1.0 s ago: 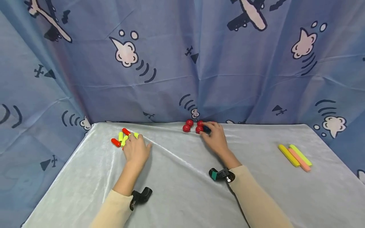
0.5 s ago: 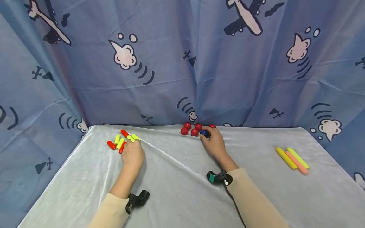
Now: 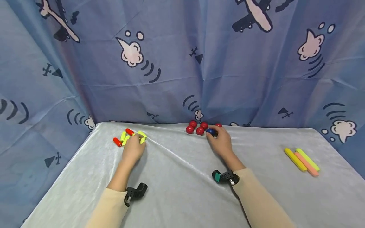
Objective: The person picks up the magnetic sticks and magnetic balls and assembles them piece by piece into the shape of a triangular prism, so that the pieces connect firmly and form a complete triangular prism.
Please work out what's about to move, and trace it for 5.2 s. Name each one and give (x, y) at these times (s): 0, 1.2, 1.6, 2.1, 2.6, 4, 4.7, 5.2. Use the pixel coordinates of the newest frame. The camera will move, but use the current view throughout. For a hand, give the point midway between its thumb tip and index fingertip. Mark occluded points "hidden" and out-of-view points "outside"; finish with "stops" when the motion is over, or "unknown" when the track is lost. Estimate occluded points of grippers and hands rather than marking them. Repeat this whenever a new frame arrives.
blue magnetic ball: (212, 132) (206, 131) (204, 132) (207, 139) (207, 143) (208, 144) (214, 147) (215, 146)
short yellow magnetic stick: (143, 140) (199, 139) (199, 138) (197, 137) (199, 133) (202, 134) (209, 138) (212, 137)
red magnetic ball: (190, 129) (190, 129) (190, 129) (190, 129) hidden (196, 125) (204, 127) (206, 125)
left hand: (150, 139) (207, 141) (207, 140) (204, 135) (200, 130) (204, 123) (163, 121) (151, 131)
right hand: (214, 129) (214, 129) (211, 130) (206, 139) (208, 137) (208, 133) (211, 128) (214, 126)

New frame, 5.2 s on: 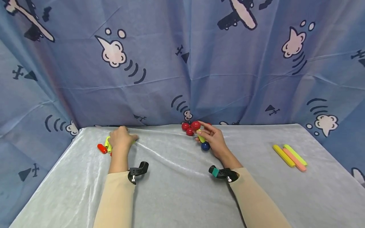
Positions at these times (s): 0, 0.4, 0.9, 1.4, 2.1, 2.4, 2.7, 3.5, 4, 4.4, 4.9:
blue magnetic ball: (205, 146) (204, 146) (204, 146) (205, 146) (196, 144) (189, 137) (187, 138) (186, 140) (187, 140) stops
short yellow magnetic stick: hidden (134, 133) (174, 123) (191, 133) (198, 126) (202, 126) (202, 130) (200, 133) (201, 132) (204, 136) (205, 137)
red magnetic ball: (196, 125) (195, 126) (196, 125) (196, 126) (210, 125) (212, 130) (209, 138) (207, 142) (206, 141) (210, 144) (211, 144)
red magnetic ball: (190, 132) (190, 132) (190, 132) (190, 132) (190, 132) (190, 132) (190, 132) (190, 127) (195, 125) (197, 126) (199, 128)
left hand: (138, 134) (140, 133) (181, 124) (198, 133) (203, 132) (199, 138) (197, 138) (198, 125) (203, 122) (204, 124) (145, 130)
right hand: (204, 126) (203, 127) (205, 126) (205, 126) (210, 124) (209, 127) (208, 131) (205, 134) (206, 131) (207, 126) (207, 127)

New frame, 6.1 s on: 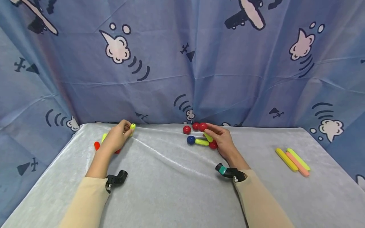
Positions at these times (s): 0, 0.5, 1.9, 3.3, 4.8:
blue magnetic ball: (191, 140) (191, 140) (184, 145) (179, 161) (179, 161)
short yellow magnetic stick: (202, 142) (202, 142) (196, 145) (191, 163) (191, 162)
short yellow magnetic stick: (208, 137) (209, 136) (201, 134) (198, 153) (198, 153)
short yellow magnetic stick: (132, 127) (178, 129) (191, 134) (185, 153) (186, 152)
red magnetic ball: (213, 145) (213, 145) (207, 146) (205, 162) (204, 162)
red magnetic ball: (202, 127) (204, 127) (196, 125) (192, 145) (192, 144)
short red magnetic stick: (116, 136) (116, 136) (116, 136) (116, 136) (112, 129)
left hand: (140, 128) (185, 131) (197, 135) (150, 134) (120, 126)
right hand: (211, 126) (212, 126) (207, 131) (202, 156) (202, 156)

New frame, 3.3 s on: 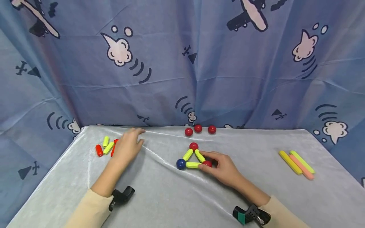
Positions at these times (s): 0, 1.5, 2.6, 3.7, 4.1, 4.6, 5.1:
blue magnetic ball: (181, 164) (181, 164) (181, 164) (183, 152) (191, 146) (195, 145) (195, 145)
short yellow magnetic stick: (193, 165) (193, 165) (193, 165) (186, 161) (187, 155) (189, 152) (189, 152)
short yellow magnetic stick: (200, 156) (200, 156) (200, 156) (198, 165) (194, 164) stops
short yellow magnetic stick: (188, 155) (188, 154) (188, 154) (195, 155) (198, 154) stops
red magnetic ball: (207, 165) (207, 165) (207, 165) (189, 173) (183, 166) (183, 161) (183, 161)
red magnetic ball: (194, 147) (194, 146) (194, 146) (207, 158) (208, 163) stops
short red magnetic stick: (116, 141) (113, 132) (182, 153) (185, 143) (193, 138) (197, 137) (197, 137)
short red magnetic stick: (128, 148) (128, 148) (128, 148) (128, 148) (128, 148) (128, 148) (133, 142)
left hand: (152, 136) (122, 128) (191, 154) (190, 155) (191, 158) (162, 142) (137, 143)

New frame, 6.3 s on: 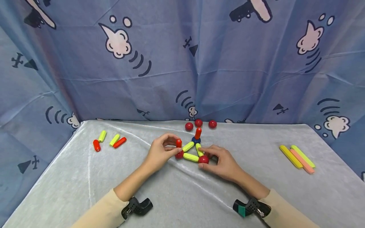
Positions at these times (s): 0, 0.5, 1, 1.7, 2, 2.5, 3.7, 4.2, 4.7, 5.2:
blue magnetic ball: (196, 140) (202, 147) (206, 152) (210, 151) (207, 152) (206, 153) (206, 153) (203, 156) (203, 156) (204, 160)
short yellow magnetic stick: (188, 146) (191, 150) (194, 152) (199, 147) (199, 145) (198, 145) (198, 145) (198, 147) stops
short yellow magnetic stick: (191, 157) (190, 161) (190, 162) (190, 152) (188, 146) stops
short yellow magnetic stick: (200, 149) (201, 157) (202, 162) (201, 157) (196, 154) (194, 153) (194, 153) (192, 156) stops
red magnetic ball: (179, 155) (179, 155) (182, 152) (187, 143) (190, 139) (192, 137) (192, 137) (193, 139) stops
red magnetic ball: (204, 160) (200, 170) (197, 173) (192, 164) (184, 156) (182, 154) (182, 154) (181, 154) stops
short red magnetic stick: (198, 133) (204, 140) (210, 145) (213, 145) (211, 146) (210, 147) (210, 147) (208, 151) stops
short red magnetic stick: (179, 144) (179, 147) (182, 145) (188, 135) (191, 131) (193, 129) (193, 129) (194, 131) stops
short red magnetic stick: (120, 142) (120, 142) (120, 142) (120, 142) (120, 142) (120, 142) (168, 140) (182, 153) (179, 147) (178, 149)
left hand: (187, 145) (189, 150) (190, 149) (197, 165) (193, 157) (167, 141) (177, 138) (191, 149) (188, 145) (187, 152)
right hand: (204, 158) (212, 147) (212, 150) (214, 147) (212, 150) (210, 153) (210, 153) (207, 157) (207, 157) (213, 154)

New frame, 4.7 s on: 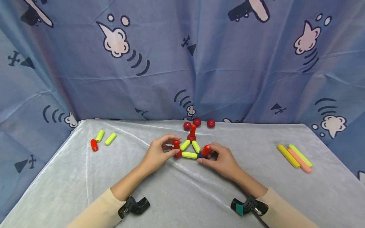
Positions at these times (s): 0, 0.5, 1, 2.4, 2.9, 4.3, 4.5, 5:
red magnetic ball: (211, 124) (211, 124) (211, 124) (194, 122) (194, 122) hidden hidden hidden
red magnetic ball: (197, 122) (197, 122) (197, 122) hidden hidden (177, 132) (175, 136) (176, 138)
right hand: (205, 157) (211, 153) (215, 123) (197, 122) (200, 121) (180, 133) (178, 137) (189, 119)

